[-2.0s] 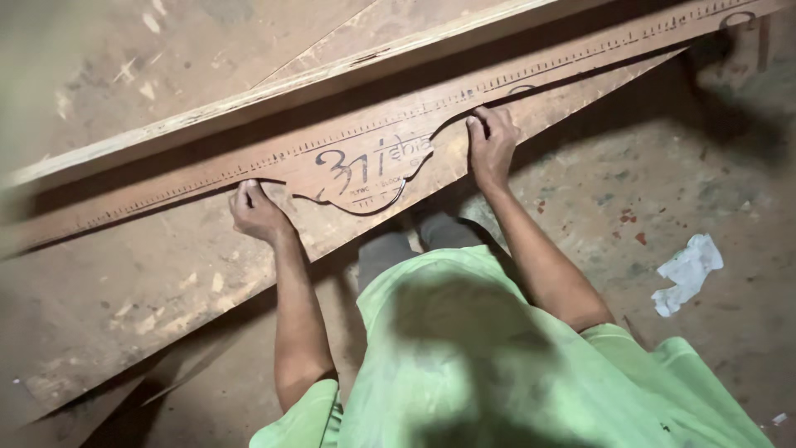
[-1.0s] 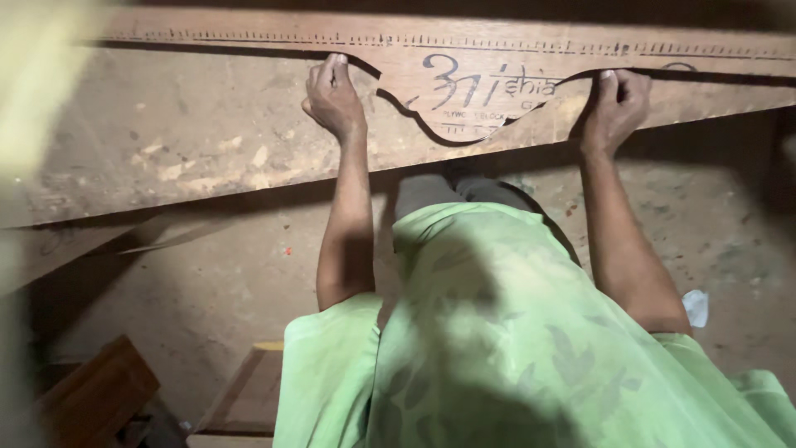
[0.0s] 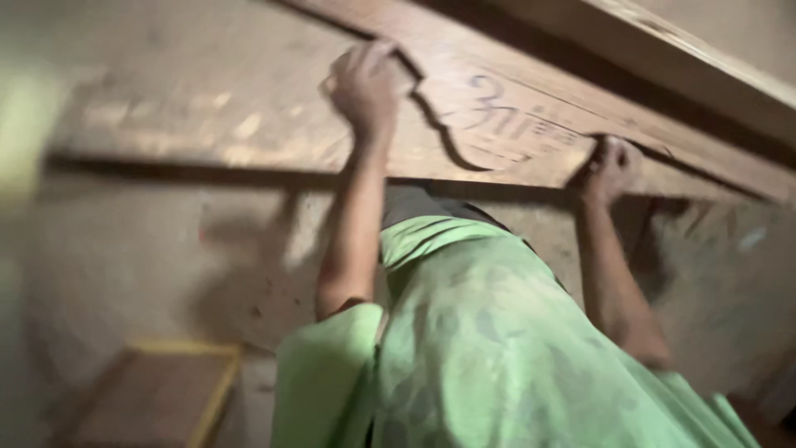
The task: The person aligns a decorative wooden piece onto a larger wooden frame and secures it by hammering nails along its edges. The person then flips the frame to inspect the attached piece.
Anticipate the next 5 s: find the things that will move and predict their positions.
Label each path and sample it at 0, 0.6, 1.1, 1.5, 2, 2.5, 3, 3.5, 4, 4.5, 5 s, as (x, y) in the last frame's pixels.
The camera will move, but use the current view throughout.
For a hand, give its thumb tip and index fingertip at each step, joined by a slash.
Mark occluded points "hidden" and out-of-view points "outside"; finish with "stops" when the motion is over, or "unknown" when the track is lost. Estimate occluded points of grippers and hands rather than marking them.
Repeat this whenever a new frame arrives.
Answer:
decorative curved plywood strip: (504, 107) (475, 115) stops
left hand: (381, 58)/(384, 46) (350, 47)/(345, 43) (349, 48)/(344, 46) (347, 46)/(342, 42) (343, 44)/(338, 40) (345, 45)/(340, 41) (347, 45)/(342, 40) (345, 46)/(340, 40) (342, 48)/(339, 41) (347, 47)/(342, 39) (351, 49)/(346, 46)
right hand: (615, 125)/(613, 130) (594, 135)/(597, 137) (589, 136)/(590, 140) (583, 138)/(582, 141) (579, 134)/(580, 138) (579, 136)/(581, 139) (583, 138)/(585, 140) (578, 138)/(580, 140) (580, 136)/(581, 141) (584, 135)/(586, 139) (586, 136)/(585, 139)

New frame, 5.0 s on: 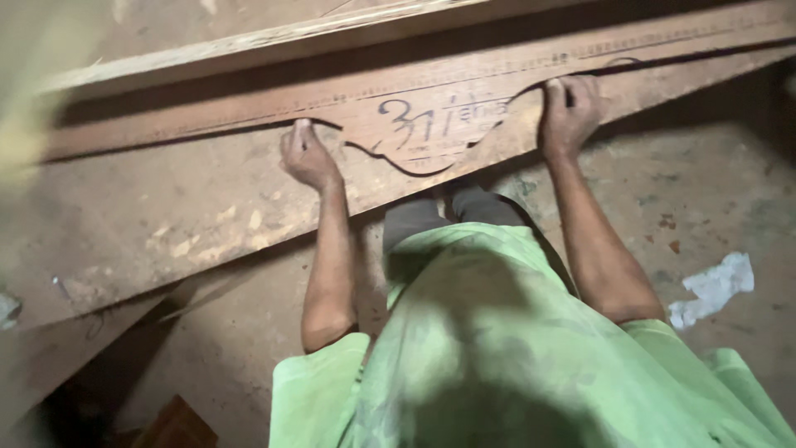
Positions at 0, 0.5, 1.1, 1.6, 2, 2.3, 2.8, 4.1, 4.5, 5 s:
decorative curved plywood strip: (428, 115) (450, 101) (456, 98) (456, 95) (443, 105) (432, 114) stops
left hand: (306, 118)/(304, 117) (330, 110)/(323, 105) (330, 109)/(324, 104) (332, 106)/(327, 103) (320, 115)/(318, 112) (310, 120)/(309, 117) stops
right hand: (552, 75)/(556, 77) (574, 55)/(575, 65) (577, 52)/(578, 64) (576, 51)/(577, 59) (566, 61)/(569, 67) (560, 71)/(563, 74) (559, 76)/(560, 80) stops

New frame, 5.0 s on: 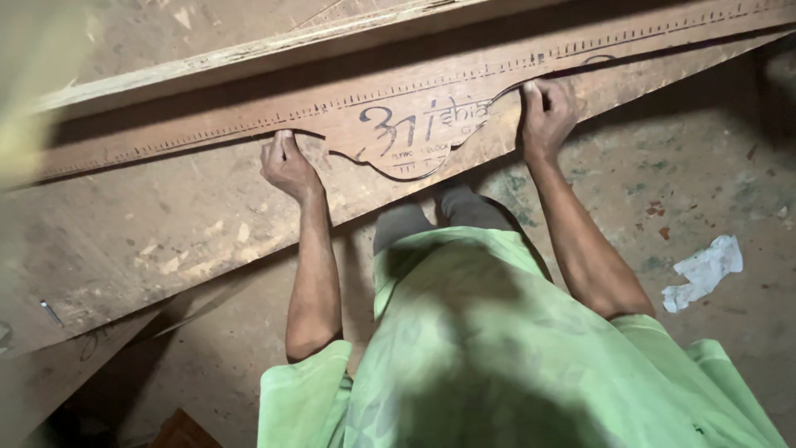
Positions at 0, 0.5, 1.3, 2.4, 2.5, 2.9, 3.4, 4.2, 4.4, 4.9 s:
decorative curved plywood strip: (410, 119) (412, 119) (409, 119) (411, 119) (410, 119) (411, 117) (413, 113) (424, 105) stops
left hand: (286, 133)/(285, 131) (288, 132)/(288, 129) (284, 132)/(284, 128) (285, 134)/(284, 130) (286, 133)/(285, 131) (287, 130)/(285, 125) (295, 126)/(293, 124) (317, 114)/(309, 110) (317, 112)/(310, 110) (307, 116)/(300, 108)
right hand: (532, 79)/(534, 80) (530, 77)/(533, 81) (528, 80)/(533, 83) (530, 81)/(533, 84) (529, 79)/(533, 82) (530, 75)/(532, 80) (536, 67)/(537, 69) (550, 49)/(550, 62) (552, 48)/(552, 59) (556, 44)/(556, 52)

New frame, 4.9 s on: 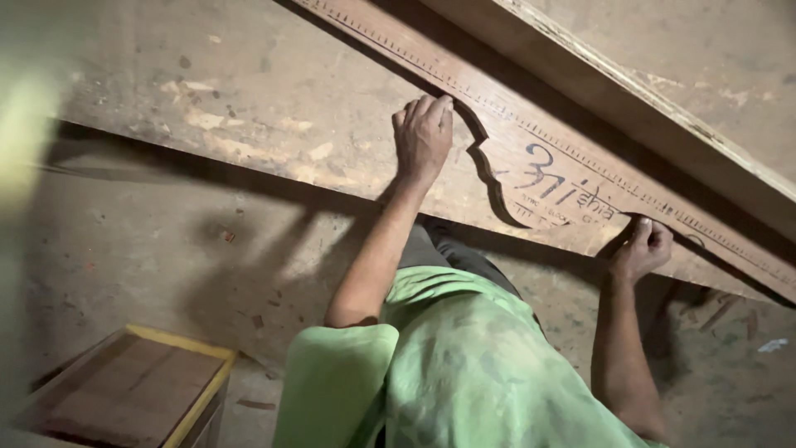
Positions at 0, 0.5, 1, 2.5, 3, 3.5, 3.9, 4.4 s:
decorative curved plywood strip: (557, 178) (540, 177) (514, 177) (584, 170) stops
hammer with wooden handle: hidden hidden hidden hidden hidden (659, 87) (375, 142) (362, 136)
left hand: (449, 107)/(447, 96) (435, 113)/(444, 106) (413, 101)/(411, 98) (376, 147)/(375, 128) (332, 214)/(327, 202) (110, 76)/(94, 58) outside outside
right hand: (650, 210)/(645, 215) (638, 214)/(634, 216) (611, 219)/(610, 221) unknown

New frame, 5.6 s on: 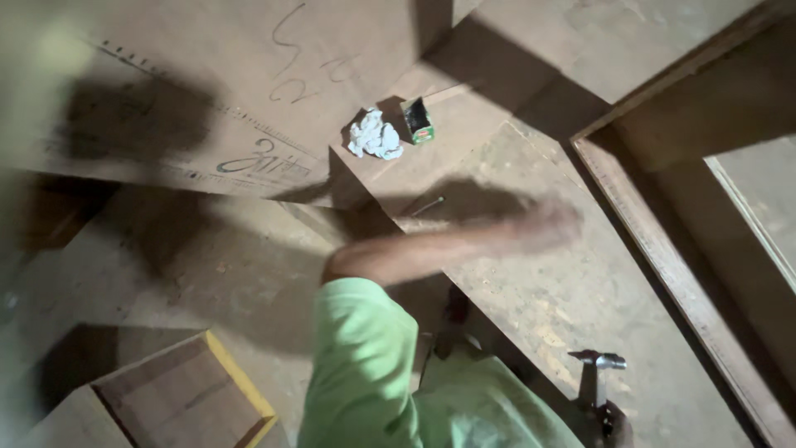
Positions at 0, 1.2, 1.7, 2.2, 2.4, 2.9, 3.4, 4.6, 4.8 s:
hammer with wooden handle: (603, 401) outside outside outside outside outside outside outside outside
small green box of nails: hidden (604, 323) (586, 312) (602, 338) (601, 330) stops
left hand: (564, 228)/(564, 228) (597, 325)/(591, 322) (588, 319)/(579, 306) (619, 337)/(615, 330) (660, 413)/(656, 405) outside outside outside outside
right hand: (590, 393)/(594, 378) outside outside outside outside outside outside outside outside

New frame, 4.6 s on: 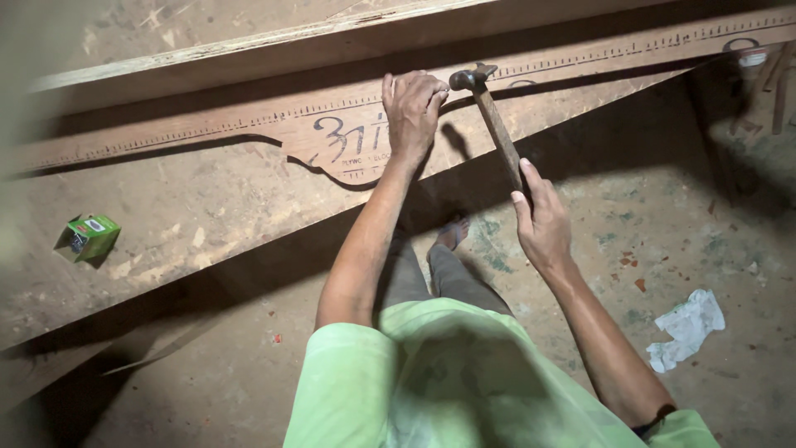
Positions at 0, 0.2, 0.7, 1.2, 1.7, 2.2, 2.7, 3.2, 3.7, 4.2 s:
hammer with wooden handle: (512, 162) (508, 156) (509, 159) (538, 201) (549, 200) (561, 163) (582, 126) (581, 116) (584, 123) (583, 117)
left hand: (445, 94)/(445, 90) (443, 92)/(444, 84) (446, 94)/(445, 88) (440, 141)/(417, 89) (439, 139)/(420, 88) (437, 139)/(422, 92) stops
right hand: (515, 194)/(525, 160) (513, 189)/(518, 154) (515, 195)/(520, 160) (540, 232)/(553, 203) (539, 223)/(569, 194) (525, 167)/(521, 146) (535, 144)/(525, 128) (542, 144)/(537, 128) stops

